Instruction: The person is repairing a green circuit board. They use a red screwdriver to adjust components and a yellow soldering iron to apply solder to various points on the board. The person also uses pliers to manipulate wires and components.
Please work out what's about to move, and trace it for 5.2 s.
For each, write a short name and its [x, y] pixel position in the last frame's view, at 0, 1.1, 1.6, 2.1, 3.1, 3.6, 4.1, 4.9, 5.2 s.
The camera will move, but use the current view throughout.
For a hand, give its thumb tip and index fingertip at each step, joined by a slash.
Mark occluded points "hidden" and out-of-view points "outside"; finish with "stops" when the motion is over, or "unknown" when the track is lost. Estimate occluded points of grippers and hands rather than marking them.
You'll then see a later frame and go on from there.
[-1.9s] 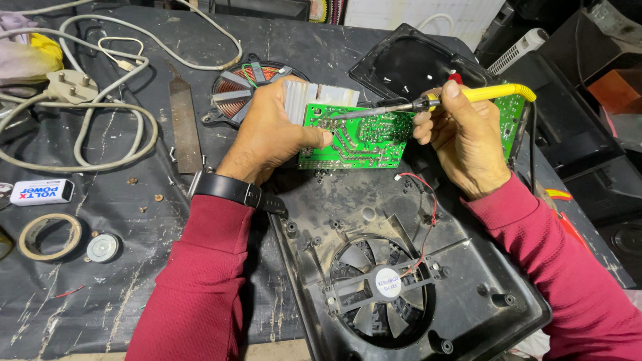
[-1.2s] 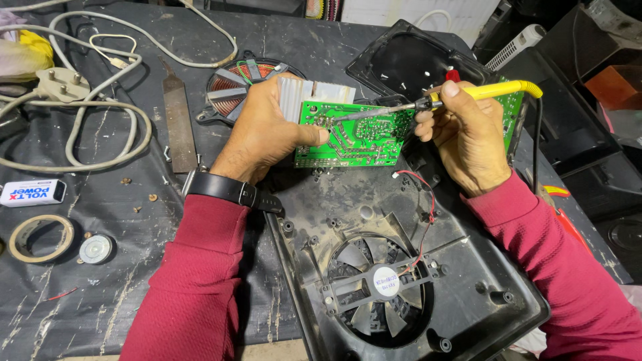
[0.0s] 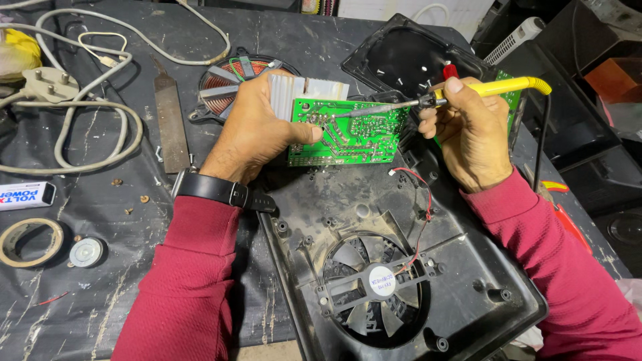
yellow soldering iron: [444, 94] [443, 96] [445, 94] [438, 96] [444, 97] [444, 98] [442, 96] [432, 97] [431, 97]
right hand: [457, 83]/[441, 92] [457, 86]/[439, 94] [458, 82]/[438, 91] [451, 83]/[434, 93] [457, 86]/[440, 94] [458, 86]/[441, 93] [457, 86]/[438, 95] [444, 88]/[428, 91] [444, 89]/[427, 94]

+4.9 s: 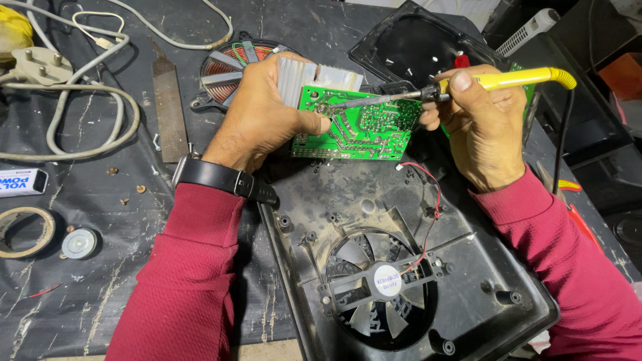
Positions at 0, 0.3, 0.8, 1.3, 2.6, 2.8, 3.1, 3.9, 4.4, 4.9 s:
yellow soldering iron: [448, 87] [447, 87] [446, 88] [445, 88] [449, 86] [467, 88] [470, 89] [465, 86] [466, 88] [459, 88]
right hand: [462, 77]/[444, 81] [462, 79]/[443, 84] [462, 80]/[443, 86] [461, 76]/[441, 82] [468, 73]/[444, 83] [486, 72]/[463, 83] [487, 74]/[468, 85] [483, 73]/[466, 83] [483, 76]/[464, 84] [475, 76]/[453, 83]

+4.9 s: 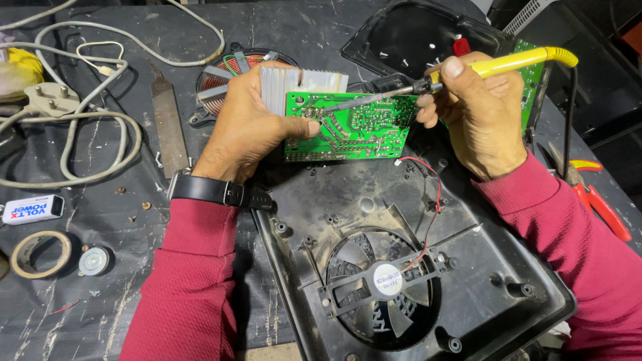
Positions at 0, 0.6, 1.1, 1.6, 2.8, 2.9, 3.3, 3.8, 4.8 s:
yellow soldering iron: [440, 78] [441, 79] [435, 80] [401, 97] [437, 74] [449, 73] [416, 69] [412, 67] [419, 67]
left hand: [316, 129]/[302, 82] [315, 131]/[302, 86] [315, 132]/[303, 87] [312, 135]/[302, 90] [305, 136]/[295, 98] [312, 135]/[304, 94] [319, 133]/[313, 86] [326, 131]/[315, 85] [318, 98]/[324, 81]
right hand: [454, 64]/[435, 73] [455, 69]/[437, 80] [448, 69]/[432, 74] [389, 102]/[387, 100] [436, 88]/[437, 56] [436, 86]/[442, 48] [382, 117]/[409, 53] [378, 110]/[403, 48] [380, 110]/[407, 44]

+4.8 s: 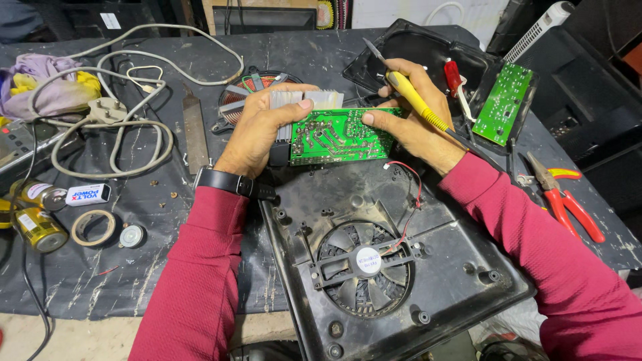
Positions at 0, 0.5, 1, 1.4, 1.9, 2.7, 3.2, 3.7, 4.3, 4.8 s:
yellow soldering iron: [397, 80] [397, 81] [399, 80] [400, 78] [404, 76] [480, 89] [424, 124] [412, 124] [409, 122] [407, 121]
left hand: [308, 106]/[315, 93] [306, 103]/[308, 105] [304, 104]/[316, 100] [316, 109]/[308, 106] [313, 106]/[307, 101] [315, 109]/[314, 108] [313, 107]/[310, 105] stops
right hand: [365, 117]/[386, 61] [366, 116]/[385, 62] [368, 117]/[387, 63] [368, 114]/[389, 59] [369, 117]/[395, 58] [516, 69]/[483, 90] [434, 118]/[428, 119] [421, 122]/[417, 117] [416, 120]/[414, 117] [414, 120]/[411, 117]

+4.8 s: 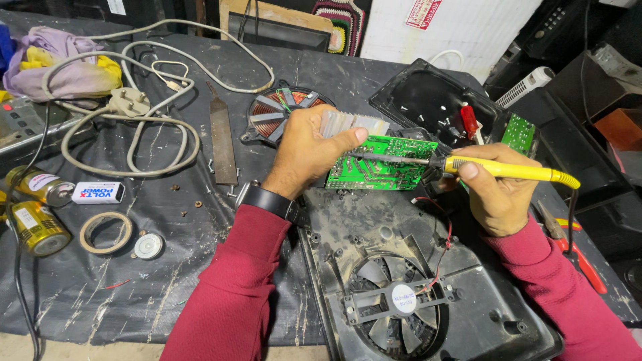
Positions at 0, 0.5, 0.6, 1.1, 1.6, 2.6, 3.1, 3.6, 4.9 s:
green circuit board with heatsink: [380, 158] [372, 153] stops
yellow soldering iron: [456, 163] [444, 171] [443, 170] [442, 170] [440, 170] [438, 168] [440, 162] [448, 154] [440, 155]
left hand: [362, 134]/[352, 131] [349, 125]/[339, 120] [349, 125]/[341, 120] [350, 124]/[340, 121] [346, 122]/[338, 117] [344, 120]/[337, 118] [346, 122]/[338, 120] stops
right hand: [466, 164]/[459, 160] [445, 173]/[443, 161] [446, 171]/[443, 160] [447, 171]/[443, 161] [443, 173]/[440, 161] [443, 171]/[441, 158] [451, 159]/[438, 157] [464, 150]/[449, 151] [452, 155]/[440, 151]

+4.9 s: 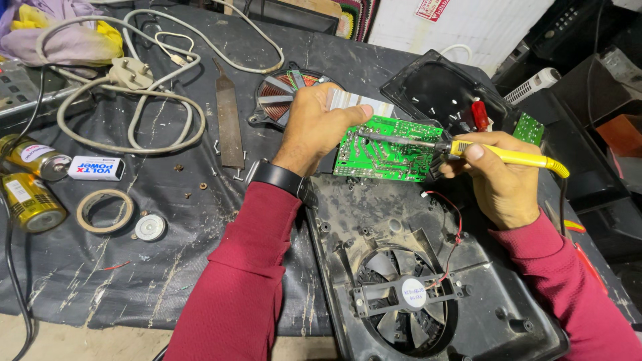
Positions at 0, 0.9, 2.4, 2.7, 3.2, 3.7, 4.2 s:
left hand: [368, 110]/[358, 108] [369, 111]/[357, 111] [368, 105]/[357, 111] [366, 103]/[354, 112] [367, 103]/[352, 118] stops

